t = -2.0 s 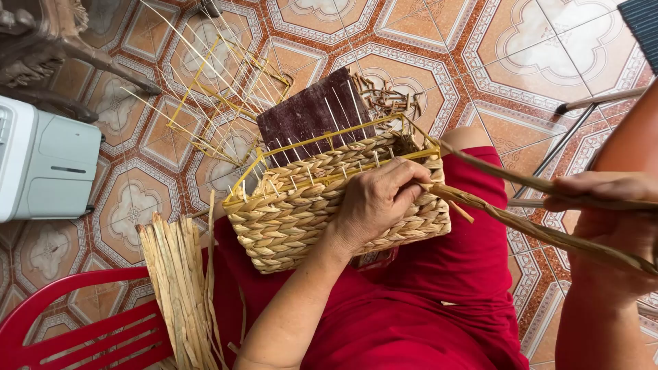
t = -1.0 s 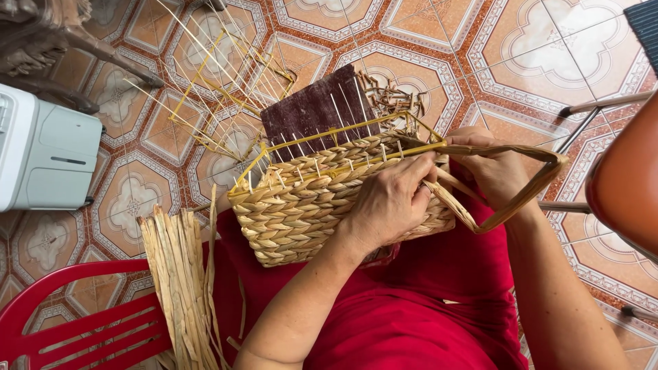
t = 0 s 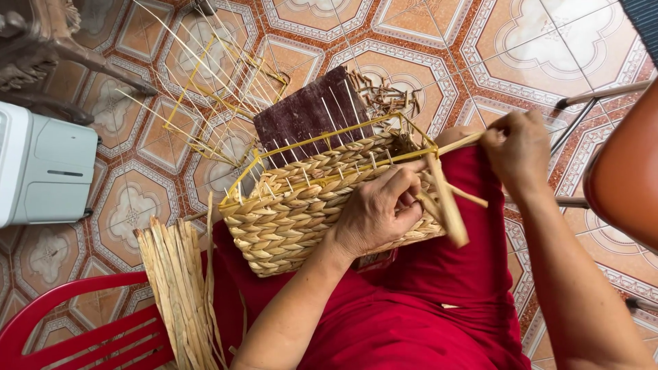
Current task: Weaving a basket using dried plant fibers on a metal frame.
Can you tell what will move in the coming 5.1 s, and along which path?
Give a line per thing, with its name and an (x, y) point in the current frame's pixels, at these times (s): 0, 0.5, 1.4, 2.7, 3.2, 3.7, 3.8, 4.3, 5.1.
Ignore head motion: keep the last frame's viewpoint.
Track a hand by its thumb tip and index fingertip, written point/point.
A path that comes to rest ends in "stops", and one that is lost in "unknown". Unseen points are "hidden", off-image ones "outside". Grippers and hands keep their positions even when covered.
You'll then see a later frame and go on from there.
woven basket on yellow metal frame: (331, 202) (333, 215) (337, 205) (331, 207) (314, 200) (344, 191) (343, 189) (337, 195) (315, 215)
black-handled metal scissors: hidden hidden hidden hidden hidden hidden (447, 248) (408, 247) (403, 166)
long flat dried fiber strand: (447, 190) (491, 137) (502, 113) (442, 139) (442, 139) (442, 139) (442, 139) (442, 139) hidden
left hand: (418, 201)/(425, 170) (419, 203)/(406, 170) (389, 170)/(394, 114) (211, 233)/(205, 221) (229, 250)/(211, 239) (319, 237)/(311, 234) (319, 236)/(313, 234) (321, 239)/(307, 243) (259, 264)/(250, 255)
right hand: (494, 132)/(497, 133) (551, 107)/(554, 113) (470, 123)/(469, 128) unknown

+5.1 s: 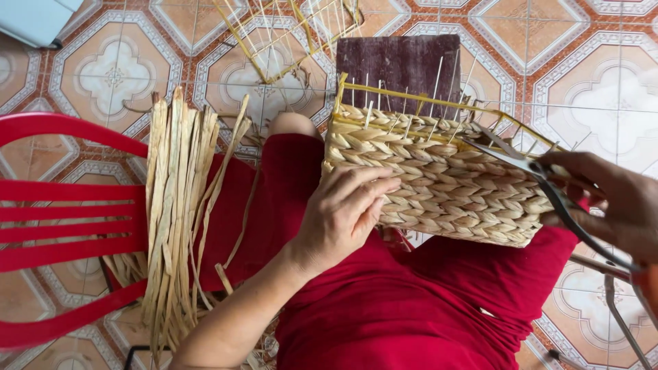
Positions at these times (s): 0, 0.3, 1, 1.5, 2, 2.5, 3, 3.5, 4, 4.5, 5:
woven basket on yellow metal frame: (437, 175) (429, 171) (427, 169) (430, 172) (426, 171) (419, 170) (428, 177) (431, 170) (431, 170) (425, 172) (425, 172)
black-handled metal scissors: (535, 170) (499, 154) (491, 154) (503, 148) (455, 143) (474, 139) (420, 134) (530, 133) (599, 188) (579, 173) (569, 173)
left hand: (387, 197)/(394, 183) (388, 190)/(396, 178) (368, 168)/(375, 160) (338, 141)/(345, 132) (337, 152)/(344, 142) (322, 124)/(323, 113) (382, 108)/(370, 112) (342, 66)/(338, 50) (509, 124)/(515, 112) (574, 150)/(564, 141) (577, 146)/(565, 145)
right hand: (544, 221)/(548, 160) (512, 201)/(507, 151) (504, 196)/(494, 148) (515, 192)/(504, 147) (456, 195)/(452, 134) (485, 185)/(476, 137) (432, 183)/(422, 129) (537, 184)/(525, 136) (608, 234)/(612, 184) (586, 221)/(576, 166) (578, 219)/(571, 165)

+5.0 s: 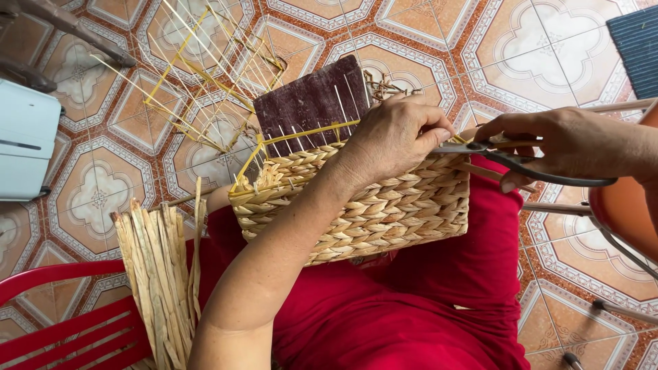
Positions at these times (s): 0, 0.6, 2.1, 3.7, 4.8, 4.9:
woven basket on yellow metal frame: (352, 195) (355, 193) (353, 196) (356, 180) stops
black-handled metal scissors: (478, 148) (479, 146) (460, 142) hidden hidden hidden
left hand: (450, 133)/(444, 134) (429, 138)/(416, 137) (360, 124)/(359, 122) (254, 213)/(228, 194) (270, 195)/(251, 182) (257, 201)/(243, 188)
right hand: (502, 191)/(480, 138) (504, 187)/(479, 140) (485, 187)/(462, 139) (475, 211)/(474, 170) (298, 218)/(296, 167) (333, 232)/(317, 192)

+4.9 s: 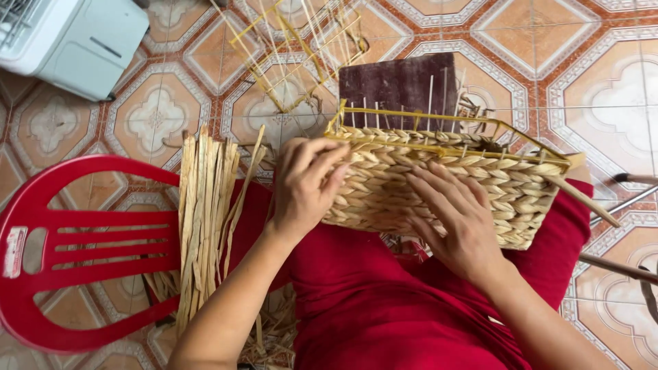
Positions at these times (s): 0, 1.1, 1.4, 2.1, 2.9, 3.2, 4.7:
woven basket on yellow metal frame: (440, 180) (435, 180) (441, 184) (424, 185) (423, 188) (427, 188) (442, 176)
long brown dried fiber strand: (586, 201) (586, 201) (571, 178) (587, 194) (587, 194) hidden (537, 178)
left hand: (349, 167)/(342, 150) (446, 184)/(441, 156) (372, 154)/(362, 113) (368, 176)/(367, 164) (357, 194)/(360, 164) (392, 238)/(380, 194) (549, 156)/(567, 136)
right hand: (413, 218)/(416, 175) (493, 208)/(506, 175) (604, 202)/(606, 194) (400, 184)/(407, 172) (403, 197)/(414, 178) (411, 122)/(404, 125) (604, 179)/(599, 167)

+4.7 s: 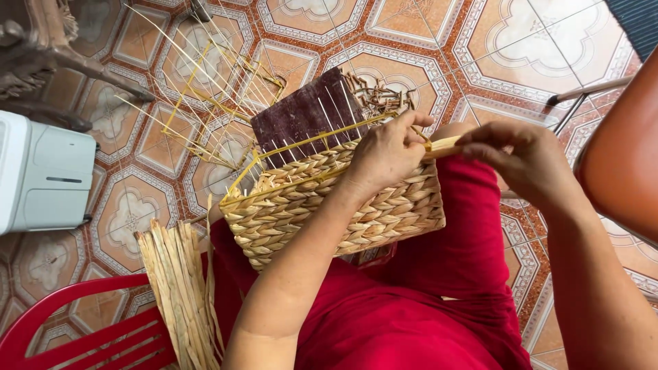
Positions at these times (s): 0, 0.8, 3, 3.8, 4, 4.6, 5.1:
woven basket on yellow metal frame: (334, 195) (350, 233) (376, 141) (244, 314) (307, 258) (246, 316) (259, 315)
long flat dried fiber strand: (447, 145) hidden outside stops
long brown dried fiber strand: (447, 153) (483, 177) (483, 177) (483, 177) (476, 260) (472, 255) (469, 178)
left hand: (415, 146)/(428, 121) (241, 233)/(233, 194) (222, 336)/(221, 335) (219, 327)/(210, 317) (250, 313)/(230, 310) (242, 337)/(220, 353) (247, 331)/(226, 312)
right hand: (466, 152)/(461, 141) (467, 208)/(448, 161) (491, 187)/(484, 184) unknown

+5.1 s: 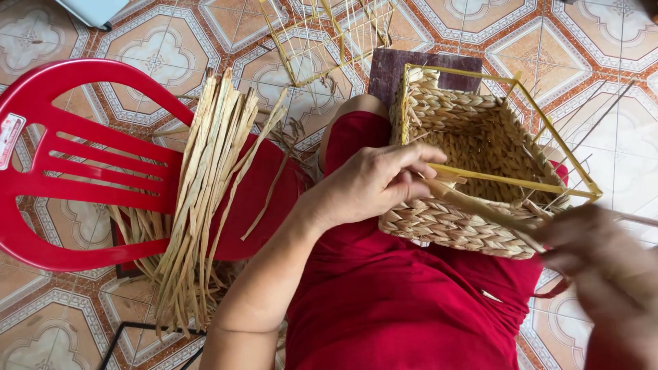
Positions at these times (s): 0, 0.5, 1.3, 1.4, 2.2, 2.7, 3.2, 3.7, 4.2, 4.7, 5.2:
woven basket on yellow metal frame: (478, 170) (484, 168) (481, 162) (482, 160) (477, 147) (473, 150) (477, 154) (484, 159) (491, 158) (504, 158) (493, 164)
long brown dried fiber strand: (499, 218) (551, 199) (532, 202) (555, 197) (517, 318) (497, 251) (445, 236) (454, 181) (441, 171) (451, 187) (466, 199)
left hand: (428, 184)/(434, 154) (441, 190)/(446, 175) (438, 190)/(440, 181) (434, 192)/(439, 182) (426, 200)/(435, 192) (423, 197)/(433, 189) (425, 199)/(431, 190) (417, 204)/(426, 193) (425, 193)/(432, 177) (431, 185)/(433, 154) (435, 170)/(434, 157)
right hand: (561, 250)/(550, 238) (524, 238)/(528, 214) (505, 215)/(516, 202) (504, 213)/(513, 199) (486, 215)/(481, 191) (470, 140)/(441, 135) (439, 147)/(440, 145) (506, 99)/(508, 77) (495, 127)/(460, 130) (477, 180)/(471, 168) (504, 184)/(481, 188)

